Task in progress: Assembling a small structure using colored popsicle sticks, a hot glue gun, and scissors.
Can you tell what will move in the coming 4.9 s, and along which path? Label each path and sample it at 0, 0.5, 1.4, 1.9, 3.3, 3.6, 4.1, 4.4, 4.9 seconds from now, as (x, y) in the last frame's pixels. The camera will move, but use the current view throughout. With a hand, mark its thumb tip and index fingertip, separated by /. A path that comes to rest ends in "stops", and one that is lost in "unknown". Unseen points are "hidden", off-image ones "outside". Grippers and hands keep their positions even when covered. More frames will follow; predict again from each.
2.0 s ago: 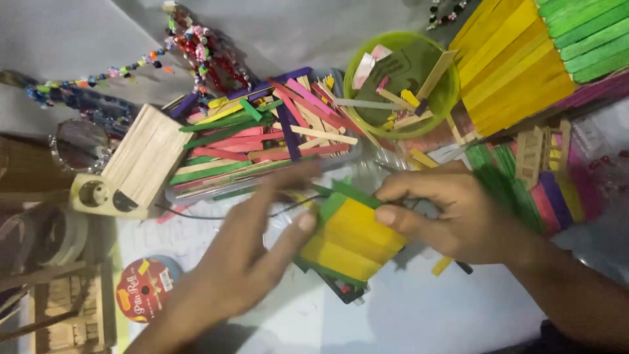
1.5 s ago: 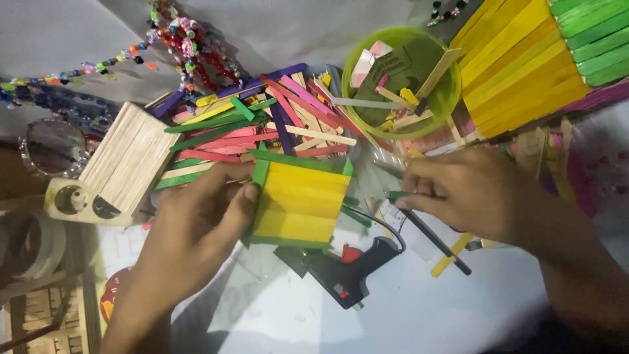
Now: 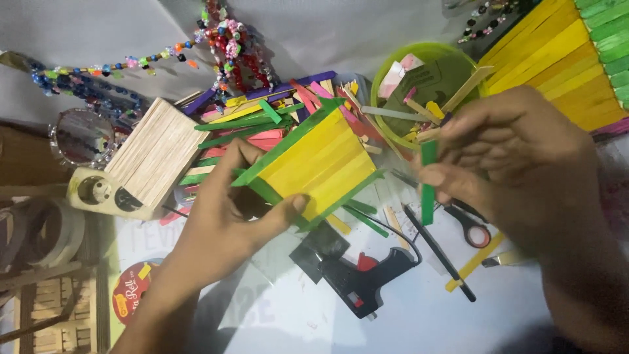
yellow and green popsicle stick box: (310, 167) (335, 184) (355, 183) (365, 214) (373, 234) (372, 234) (371, 234) (370, 234) (367, 230)
short green popsicle stick: (429, 182) (432, 183) (409, 175) (399, 190) (376, 202) stops
left hand: (303, 196)/(261, 180) (318, 208)/(318, 176) (338, 209)/(344, 169) (344, 206)/(347, 192) (354, 207)/(355, 190) (351, 206)/(347, 198) (351, 206)/(348, 200) (348, 205)/(348, 201) (346, 204)/(340, 209)
right hand: (424, 169)/(447, 135) (424, 169)/(434, 149) (408, 169)/(406, 152) (398, 187)/(388, 170) (382, 204)/(377, 192) (379, 205)/(375, 193) stops

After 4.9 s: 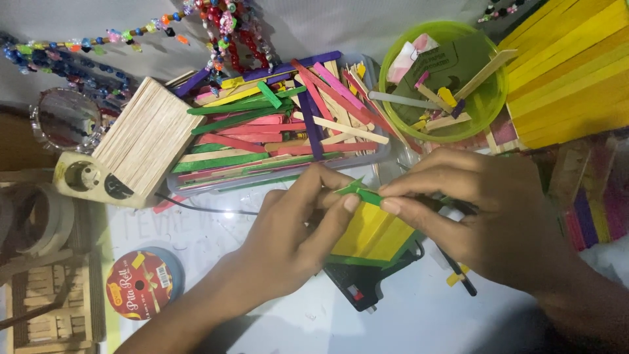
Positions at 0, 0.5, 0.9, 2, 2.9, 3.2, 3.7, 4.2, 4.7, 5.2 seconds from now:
yellow and green popsicle stick box: (374, 229) (359, 216) (359, 215) (361, 216) (363, 217) (364, 217) (366, 217) (367, 218) (369, 222) (370, 227)
short green popsicle stick: (381, 201) (373, 184) (371, 184) (375, 183) (377, 183) (377, 184) (378, 183) (378, 184) (381, 186) (377, 191)
left hand: (352, 201)/(344, 205) (322, 181)/(318, 189) (323, 182)/(314, 189) (329, 185)/(319, 192) (330, 188)/(318, 192) (331, 187)/(319, 194) (332, 190)/(317, 194) (334, 187)/(320, 194) (336, 188)/(343, 175) (345, 194)/(339, 206)
right hand: (384, 204)/(381, 193) (424, 218)/(431, 177) (398, 199)/(415, 183) (417, 193)/(427, 185) (420, 197)/(424, 188) (421, 191)/(425, 185) (423, 190)/(425, 180) (420, 183)/(423, 186) (424, 189)/(422, 186) (414, 194)/(420, 190)

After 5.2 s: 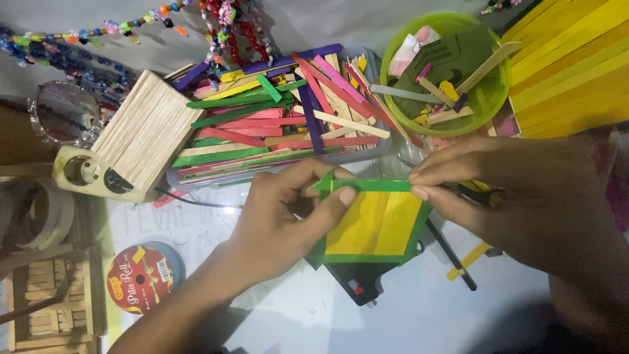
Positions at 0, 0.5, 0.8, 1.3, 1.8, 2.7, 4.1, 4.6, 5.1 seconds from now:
yellow and green popsicle stick box: (371, 221) (382, 223) (384, 220) (385, 231) (388, 236) (390, 229) (398, 238) (397, 236) (394, 230)
short green popsicle stick: (378, 185) (382, 191) (380, 198) (381, 202) (378, 204) (374, 193) (373, 208) (373, 209) (366, 206)
left hand: (346, 188)/(340, 200) (347, 194)/(348, 198) (356, 206)/(364, 206) (360, 213)/(370, 210) (363, 218)/(369, 210) (363, 207)/(370, 207) (366, 221)/(369, 220) (369, 222)/(362, 228) (367, 218)/(358, 223)
right hand: (416, 188)/(422, 184) (417, 188)/(418, 162) (404, 195)/(411, 171) (390, 208)/(397, 182) (394, 208)/(394, 195) (394, 188)/(386, 175) (389, 197)/(386, 191) (388, 202)/(384, 193) (387, 220)/(382, 146)

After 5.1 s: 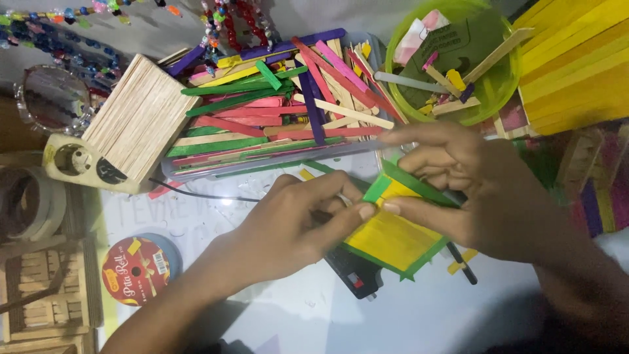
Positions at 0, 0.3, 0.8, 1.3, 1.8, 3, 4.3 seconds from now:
yellow and green popsicle stick box: (398, 224) (384, 203) (305, 143) (300, 143) (304, 145) (299, 165) (358, 208)
short green popsicle stick: (370, 199) (342, 191) (247, 146) (251, 149) (257, 152) (243, 165) hidden
long green popsicle stick: (332, 172) (332, 172) (332, 172) (357, 189) (367, 189) (406, 196) (360, 174)
left hand: (371, 212)/(361, 217) (350, 197)/(349, 186) (253, 134)/(240, 130) (255, 136)/(239, 143) (261, 140)/(242, 126) (247, 150)/(234, 133) (327, 194)/(315, 178)
right hand: (390, 214)/(387, 137) (410, 194)/(407, 133) (522, 191)/(473, 168) (361, 201)/(366, 185) (365, 194)/(379, 187) (448, 197)/(430, 185) (402, 191)/(402, 179)

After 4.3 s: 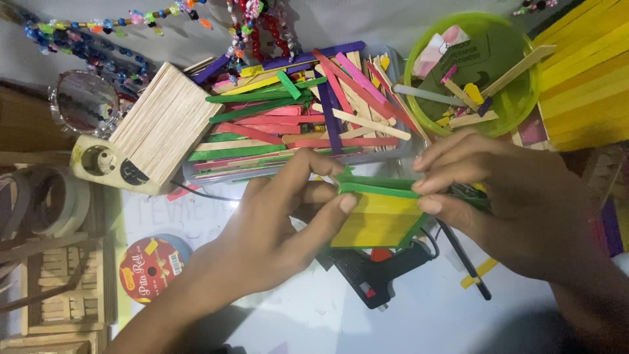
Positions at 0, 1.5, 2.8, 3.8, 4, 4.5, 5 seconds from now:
yellow and green popsicle stick box: (375, 216) (286, 190) stops
long green popsicle stick: (388, 184) (364, 202) (271, 106) (334, 181) (339, 180) (347, 176) (347, 178)
black-handled scissors: hidden hidden (506, 227) (387, 210) (386, 208) stops
left hand: (347, 201)/(335, 186) (355, 179)/(357, 179) (254, 123)/(272, 103) (328, 186)/(346, 185) (336, 192)/(353, 184) (343, 189)/(366, 181) (344, 189)/(364, 184)
right hand: (420, 202)/(421, 190) (405, 215)/(413, 206) (548, 257)/(525, 212) (394, 272)/(393, 198) stops

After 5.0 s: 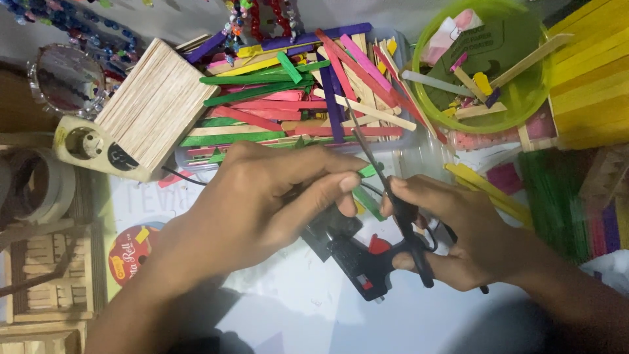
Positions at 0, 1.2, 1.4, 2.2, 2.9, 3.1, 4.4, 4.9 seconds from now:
yellow and green popsicle stick box: (285, 182) (285, 182) (285, 182) (285, 182) (285, 182) (285, 182) (285, 182) (281, 167)
long green popsicle stick: (362, 173) (372, 190) (395, 210) (359, 171) (362, 175) (364, 174) (369, 216) (403, 197)
black-handled scissors: (393, 199) (520, 163) (501, 163) (409, 197) (409, 198) (409, 195) (545, 202) hidden
left hand: (352, 183)/(372, 178) (355, 190)/(339, 183) (385, 226)/(388, 212) (349, 183)/(382, 153) (351, 184)/(381, 158) (350, 185)/(381, 159) (356, 218)/(343, 210) (271, 161)/(271, 142)
right hand: (396, 263)/(394, 188) (424, 194)/(444, 180) (419, 196)/(438, 185) (393, 276)/(387, 197) (392, 275)/(384, 198) (392, 272)/(387, 195) (374, 226)/(388, 216) (414, 222)/(415, 200)

